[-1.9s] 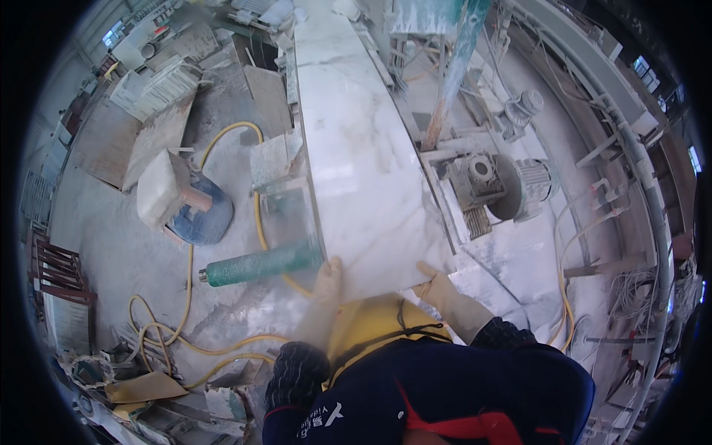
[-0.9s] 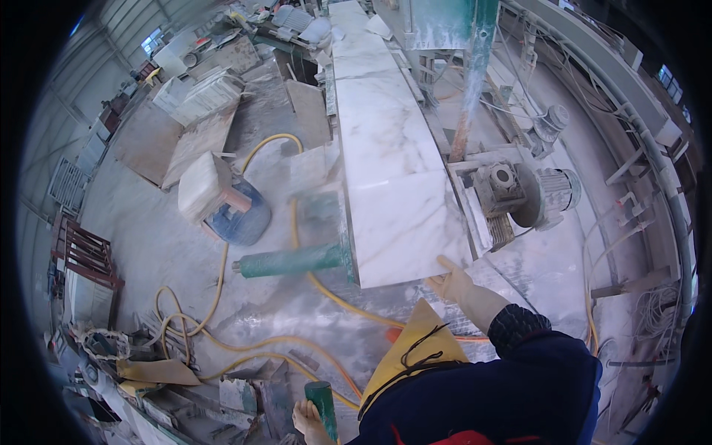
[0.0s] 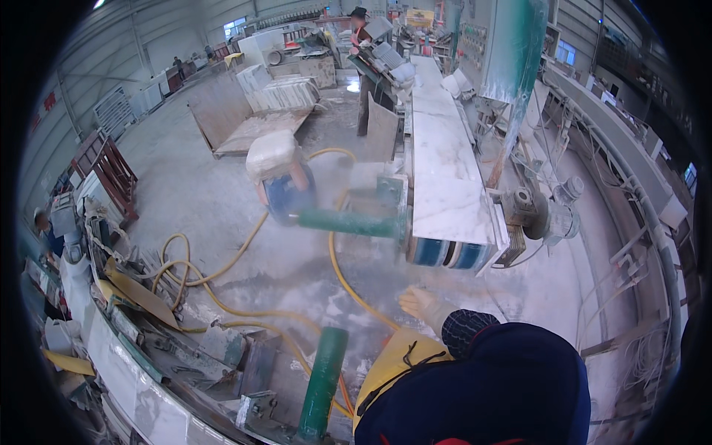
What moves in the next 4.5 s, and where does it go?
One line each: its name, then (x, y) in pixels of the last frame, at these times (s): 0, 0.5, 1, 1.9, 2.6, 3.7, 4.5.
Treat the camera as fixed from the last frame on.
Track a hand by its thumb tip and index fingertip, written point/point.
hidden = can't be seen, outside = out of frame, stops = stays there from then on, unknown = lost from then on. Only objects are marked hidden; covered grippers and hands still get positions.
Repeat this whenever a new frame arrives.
right hand: (409, 283)/(402, 288) (387, 287)/(384, 290) (397, 294)/(385, 293) (401, 297)/(381, 299) (370, 287)/(364, 293) (343, 293)/(343, 299) (371, 295)/(370, 298)

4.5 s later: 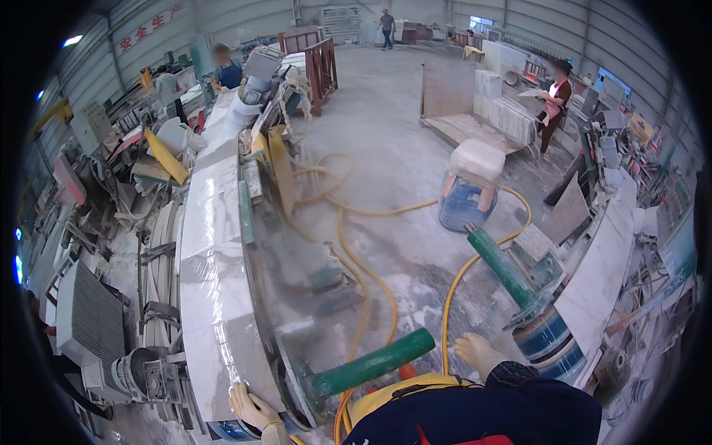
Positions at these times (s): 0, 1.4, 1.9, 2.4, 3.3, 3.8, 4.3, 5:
half white, half gray-brown marble tile: (225, 362) (225, 362) (225, 362) (225, 362) (222, 394) (226, 403) (252, 391) (575, 348)
left hand: (249, 396)/(243, 386) (252, 403)/(244, 397) (254, 409)/(245, 400) (247, 405)/(234, 400) (254, 412)/(242, 406) (255, 428)/(257, 431) (260, 398)/(262, 390) (519, 313)/(517, 316)
right hand: (467, 335)/(463, 336) (454, 331)/(450, 333) (454, 336)/(449, 337) (466, 306)/(460, 308) (260, 361)/(258, 361) (242, 394)/(240, 386) (289, 399)/(281, 388) (516, 393)/(517, 382)

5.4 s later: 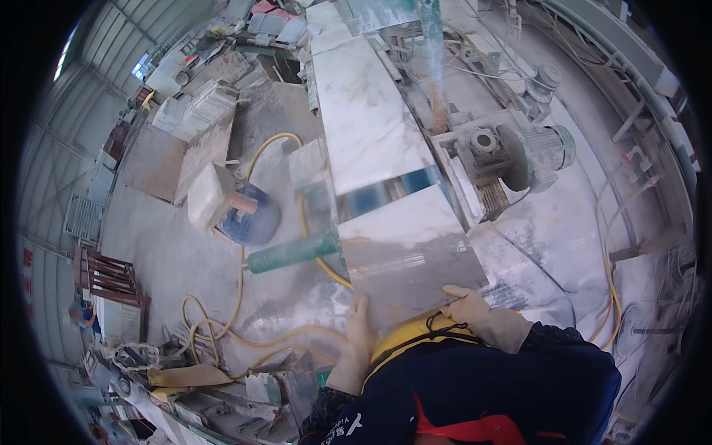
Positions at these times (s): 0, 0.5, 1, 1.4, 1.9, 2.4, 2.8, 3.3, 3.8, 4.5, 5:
half white, half gray-brown marble tile: (409, 254) (365, 233) (347, 220) (364, 203) (362, 183) (319, 208) (335, 227) (295, 320) (336, 319) (320, 350) (304, 342)
left hand: (381, 315)/(363, 291) (363, 272)/(362, 262) (372, 266)/(361, 252) (368, 277)/(362, 258) (359, 256)/(363, 251) (357, 255)/(363, 251) (361, 271)/(377, 270) (365, 262)/(370, 257) (308, 434)/(304, 430) outside outside
right hand: (442, 310)/(440, 296) (440, 273)/(431, 271) (434, 273)/(434, 261) (436, 266)/(428, 262) (432, 276)/(438, 266) (434, 265)/(435, 252) (435, 244)/(428, 244) (415, 243)/(403, 245) (415, 212)/(405, 225) (404, 205)/(393, 208) (401, 202)/(391, 204)

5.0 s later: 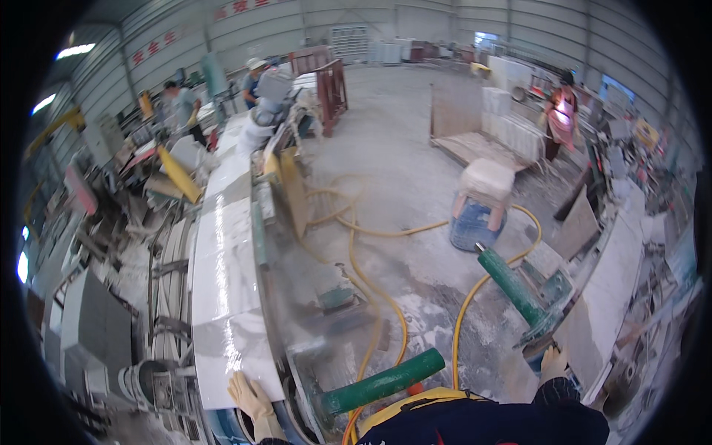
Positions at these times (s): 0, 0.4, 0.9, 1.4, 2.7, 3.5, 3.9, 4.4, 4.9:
half white, half gray-brown marble tile: (585, 334) (604, 308) stops
left hand: (253, 382)/(239, 374) (248, 385)/(237, 377) (248, 387)/(236, 380) (249, 392)/(237, 385) (251, 401)/(241, 393) (250, 405)/(244, 400) (252, 408)/(243, 402) (254, 412)/(244, 406) (254, 414)/(242, 408)
right hand: (565, 349)/(557, 343) (485, 364)/(483, 364) (453, 355)/(451, 356) (445, 360)/(442, 360) (438, 368)/(437, 365) stops

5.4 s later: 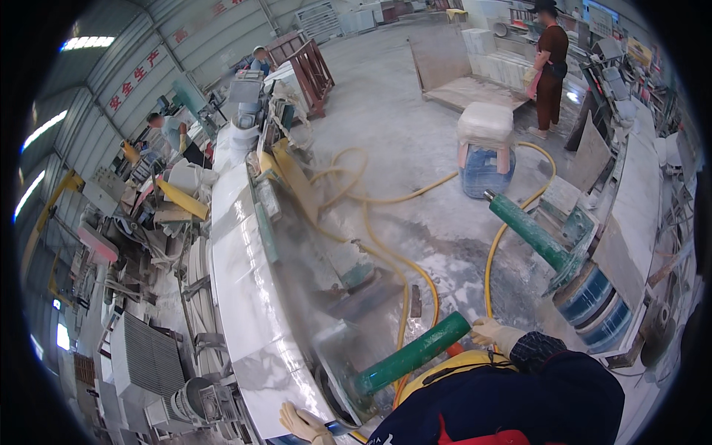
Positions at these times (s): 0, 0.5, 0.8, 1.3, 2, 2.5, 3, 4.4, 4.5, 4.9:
white marble tile with bold gray veining: (280, 389) (280, 389) (280, 389) (280, 389) (189, 444) outside (586, 299) (670, 266) (670, 263) (667, 256)
left hand: (299, 411)/(290, 405) (301, 414)/(291, 408) (302, 416)/(292, 409) (298, 411)/(286, 406) (302, 418)/(290, 416) (314, 444)/(315, 432) (415, 311)/(410, 306) (568, 293)/(559, 300) (569, 292)/(560, 299) (563, 297)/(553, 296)
right hand: (472, 329)/(469, 327) (473, 332)/(471, 330) (473, 332)/(472, 329) (436, 288)/(436, 275) (303, 374)/(301, 370) (319, 413)/(317, 400) (491, 332)/(480, 321) (587, 352)/(570, 344) stops

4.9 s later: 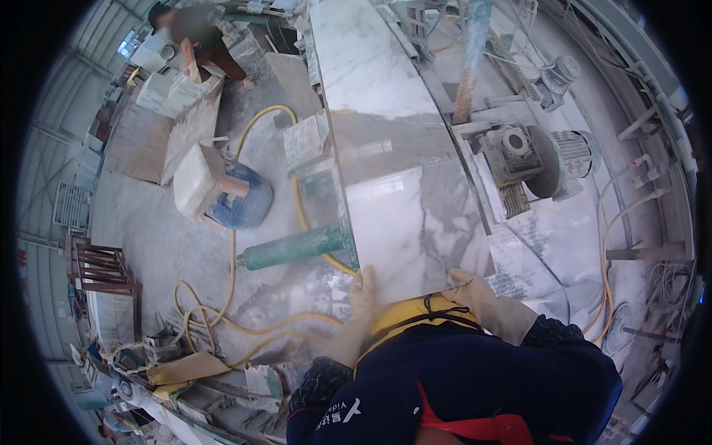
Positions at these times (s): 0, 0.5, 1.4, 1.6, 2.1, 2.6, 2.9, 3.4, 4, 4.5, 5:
white marble tile with bold gray veining: (415, 229) (415, 224) (415, 217) (414, 215) (414, 209) (417, 191) (418, 181) (420, 171) stops
left hand: (377, 271)/(372, 269) (372, 266)/(377, 267) (375, 276)/(379, 274) (373, 272)/(377, 268) (364, 280)/(365, 274) (304, 434)/(302, 432) outside unknown
right hand: (454, 269)/(430, 287) (452, 274)/(437, 287) (440, 267)/(435, 262) (443, 259)/(432, 255) (433, 278)/(419, 268) (432, 227)/(425, 233) (433, 212)/(425, 210) (433, 204)/(428, 202) (424, 218)/(424, 212) (390, 264)/(387, 263) (360, 293)/(361, 291)

